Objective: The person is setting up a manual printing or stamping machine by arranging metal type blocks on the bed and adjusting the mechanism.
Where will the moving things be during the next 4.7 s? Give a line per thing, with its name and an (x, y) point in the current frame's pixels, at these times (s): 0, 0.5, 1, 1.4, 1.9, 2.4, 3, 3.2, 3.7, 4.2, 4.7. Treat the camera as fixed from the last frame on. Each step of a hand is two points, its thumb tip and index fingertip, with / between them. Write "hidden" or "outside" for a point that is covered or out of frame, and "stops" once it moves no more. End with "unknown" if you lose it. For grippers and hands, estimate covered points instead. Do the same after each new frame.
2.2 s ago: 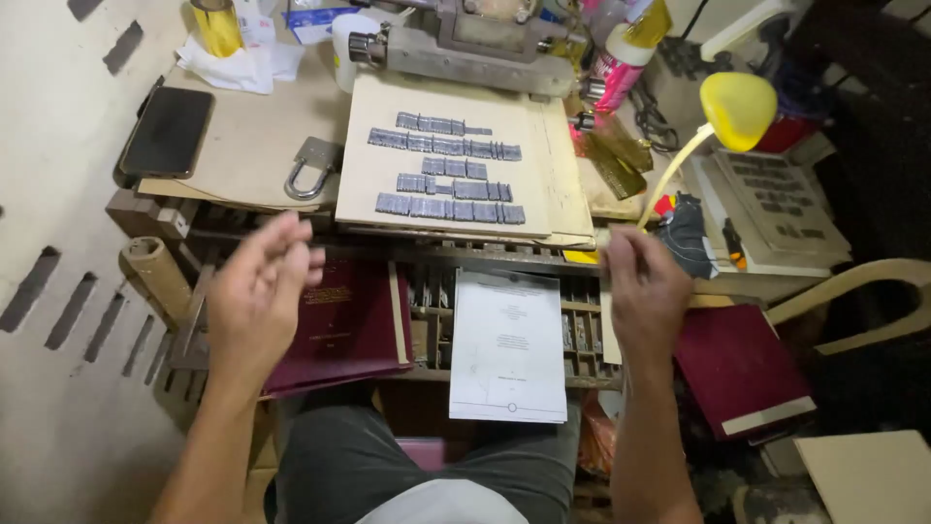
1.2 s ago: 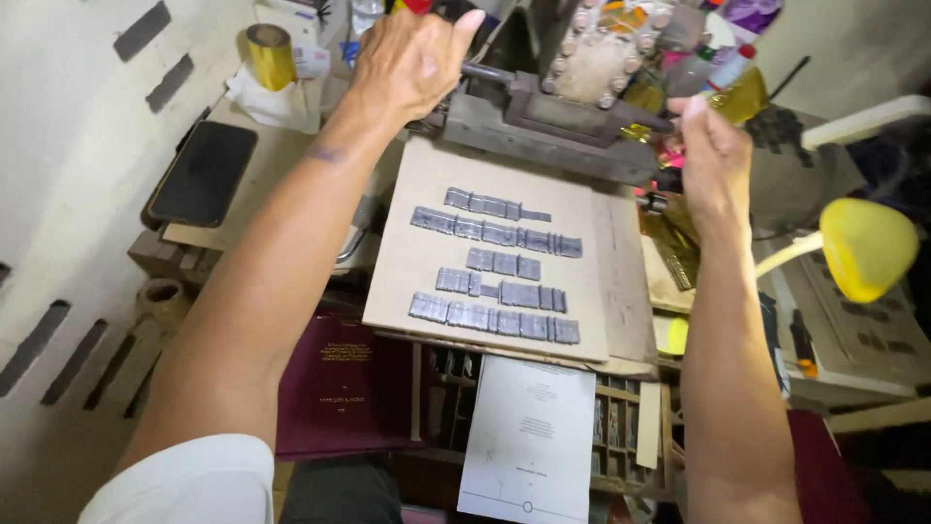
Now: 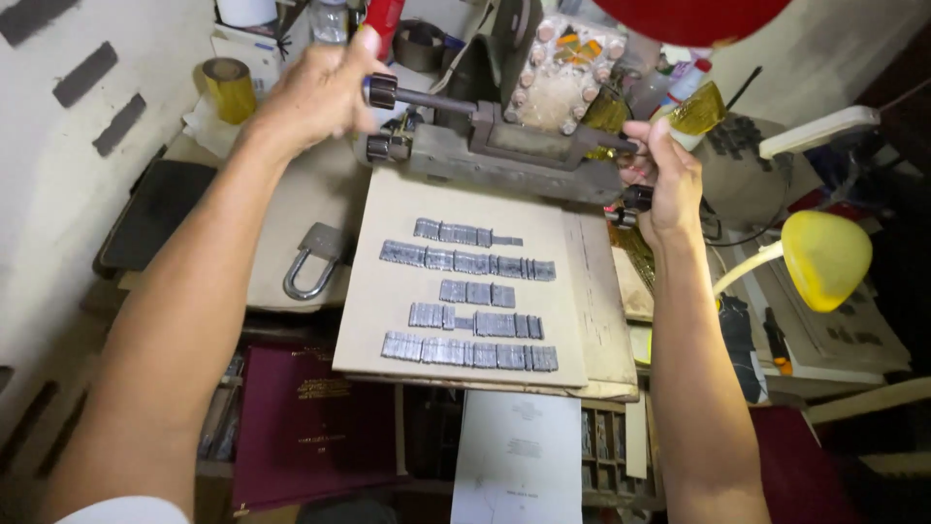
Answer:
grey metal type holder with end knobs: (509, 166) (509, 166) (509, 166) (509, 166) (522, 180) (531, 171) (541, 145) (539, 145) (541, 155) stops
left hand: (371, 31)/(388, 82) (384, 67)/(378, 35) (390, 91)/(397, 75) (394, 110)/(404, 77) (376, 58)/(390, 128) (382, 95)/(383, 141) (375, 41)/(388, 91) (371, 59)/(388, 90) (379, 413)/(360, 349) (397, 399)/(387, 348) (398, 400)/(388, 349)
right hand: (660, 122)/(627, 127) (646, 124)/(625, 124) (622, 146)/(617, 134) (638, 140)/(627, 149) (636, 140)/(648, 162) (678, 115)/(657, 126) (780, 79)/(735, 79) (731, 111)/(707, 94) (561, 383)/(559, 346) (522, 379)/(510, 343) (499, 379)/(495, 343)

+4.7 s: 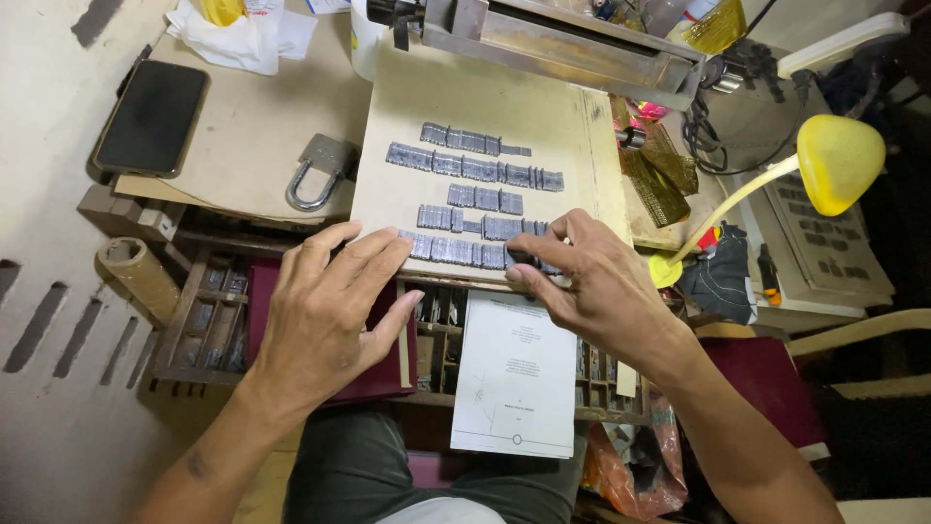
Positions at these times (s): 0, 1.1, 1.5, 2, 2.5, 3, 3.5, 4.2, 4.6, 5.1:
short strip of metal type: (531, 259) (566, 271) (564, 271) (562, 270) (558, 275) (554, 282) (562, 276) (641, 74) (627, 71) (631, 67)
left hand: (415, 294)/(406, 240) (525, 283)/(541, 265) (530, 284)/(538, 266) (521, 276)/(531, 266) (529, 276)/(533, 277) (522, 290)/(518, 307) (530, 279)/(513, 297) (590, 63)/(596, 84) (596, 65)/(591, 74) (563, 83)/(566, 72)
right hand: (514, 276)/(508, 245) (606, 287)/(595, 253) (587, 309)/(598, 249) (615, 302)/(617, 248) (563, 301)/(559, 258) (565, 293)/(566, 287) (582, 279)/(572, 277) (650, 82)/(656, 78) (645, 85)/(641, 71) (681, 89)/(670, 66)

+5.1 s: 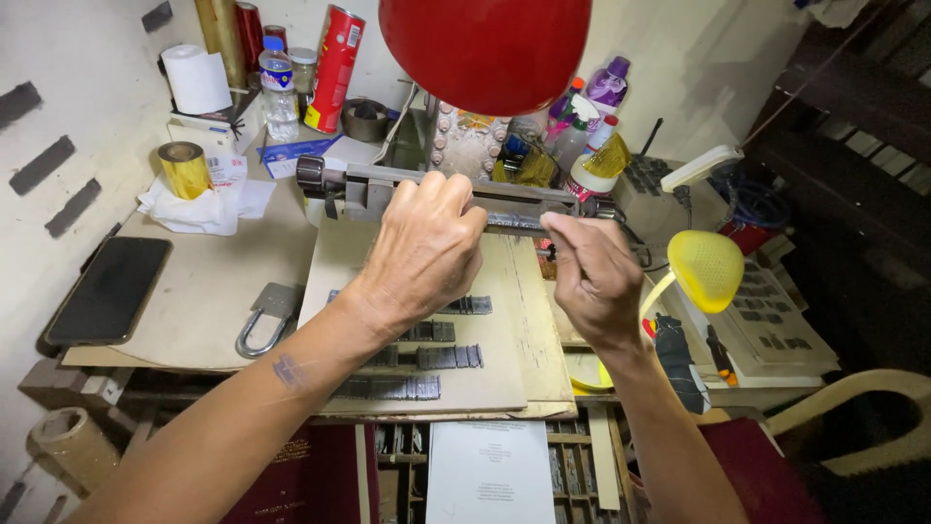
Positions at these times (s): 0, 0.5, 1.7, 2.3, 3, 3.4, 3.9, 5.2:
short strip of metal type: (413, 387) (413, 387) (408, 389) (422, 396) (447, 401) (453, 410) (457, 416) (455, 215)
left hand: (465, 237)/(465, 229) (466, 237)/(469, 230) (299, 420)/(328, 384) (298, 427)/(330, 384) (430, 417)/(432, 416) (424, 419)/(424, 431) (425, 405)/(419, 444) (427, 231)/(433, 211)
right hand: (559, 234)/(545, 219) (550, 227)/(541, 217) (394, 406)/(391, 384) (399, 405)/(399, 387) (456, 419)/(447, 389) (471, 424)/(454, 429) (477, 424)/(464, 417) (507, 210)/(494, 199)

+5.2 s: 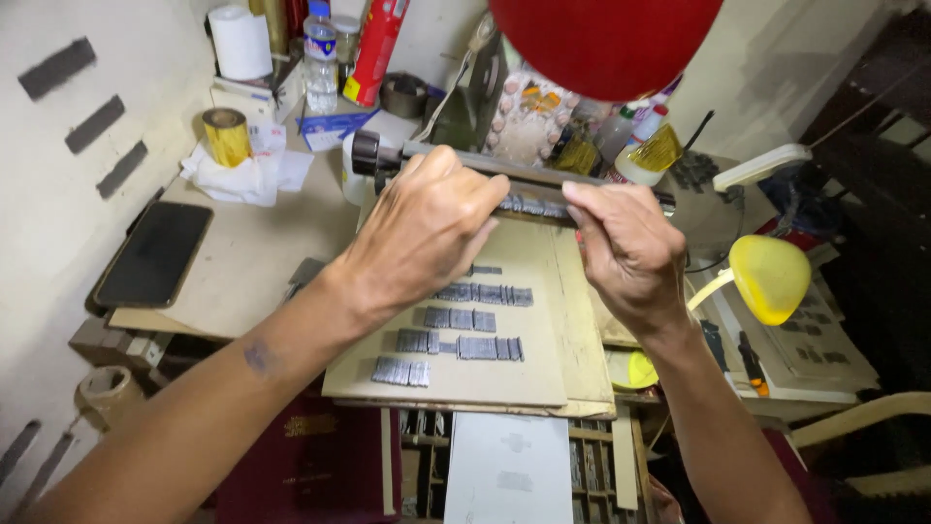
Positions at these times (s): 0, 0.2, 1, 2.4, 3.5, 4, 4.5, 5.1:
short strip of metal type: (402, 373) (402, 373) (402, 373) (421, 379) (442, 382) (448, 388) stops
left hand: (484, 219)/(494, 199) (461, 202)/(474, 204) (453, 204)/(453, 223) (393, 386)/(398, 389) (417, 390)/(420, 388) (430, 406)/(422, 373) (436, 395)/(427, 344) (472, 245)/(479, 204)
right hand: (574, 204)/(563, 192) (580, 208)/(567, 197) (555, 280)/(550, 270) (438, 390)/(422, 395) (488, 399)/(452, 393) (639, 208)/(649, 167) (717, 173)/(674, 194) (730, 231)/(680, 225)

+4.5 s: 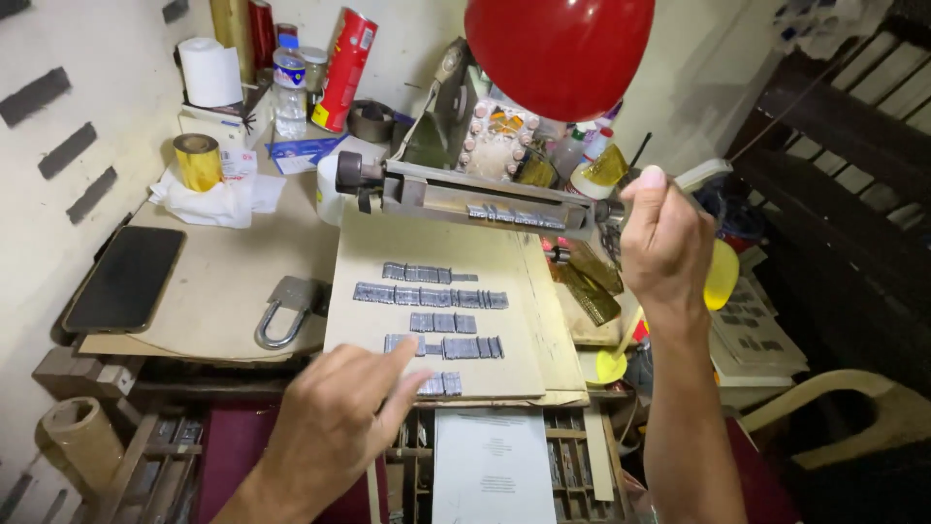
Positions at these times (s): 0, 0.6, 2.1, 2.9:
left hand: (427, 389)/(416, 341) (451, 250)/(454, 213) (405, 405)/(427, 397) (407, 382)/(407, 400)
right hand: (654, 177)/(622, 197) (667, 223)/(628, 222) (442, 403)/(437, 392) (446, 391)/(449, 383)

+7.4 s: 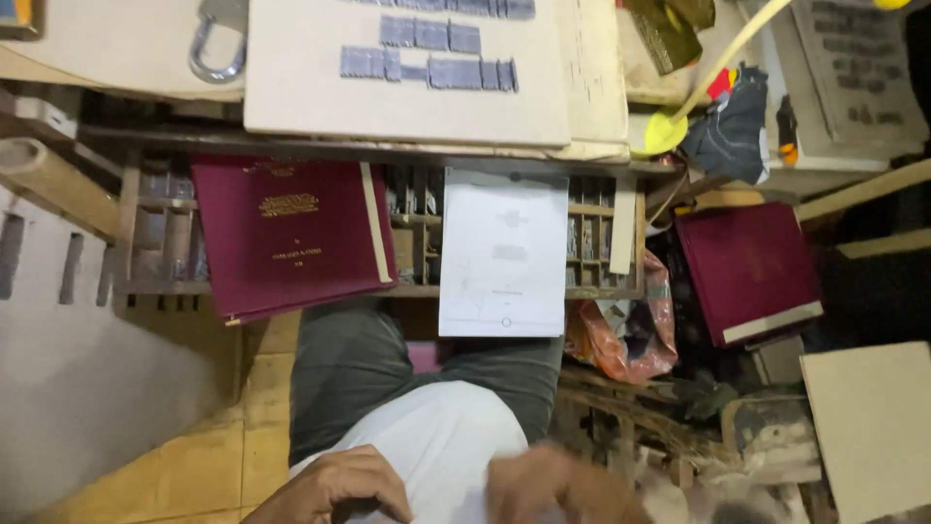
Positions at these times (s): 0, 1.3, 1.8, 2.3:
wooden compartmented type drawer: (407, 230) (400, 229) (396, 225) (396, 251)
left hand: (368, 523)/(410, 521) (290, 414)/(293, 419) (151, 264)/(174, 262) (158, 309)/(182, 320)

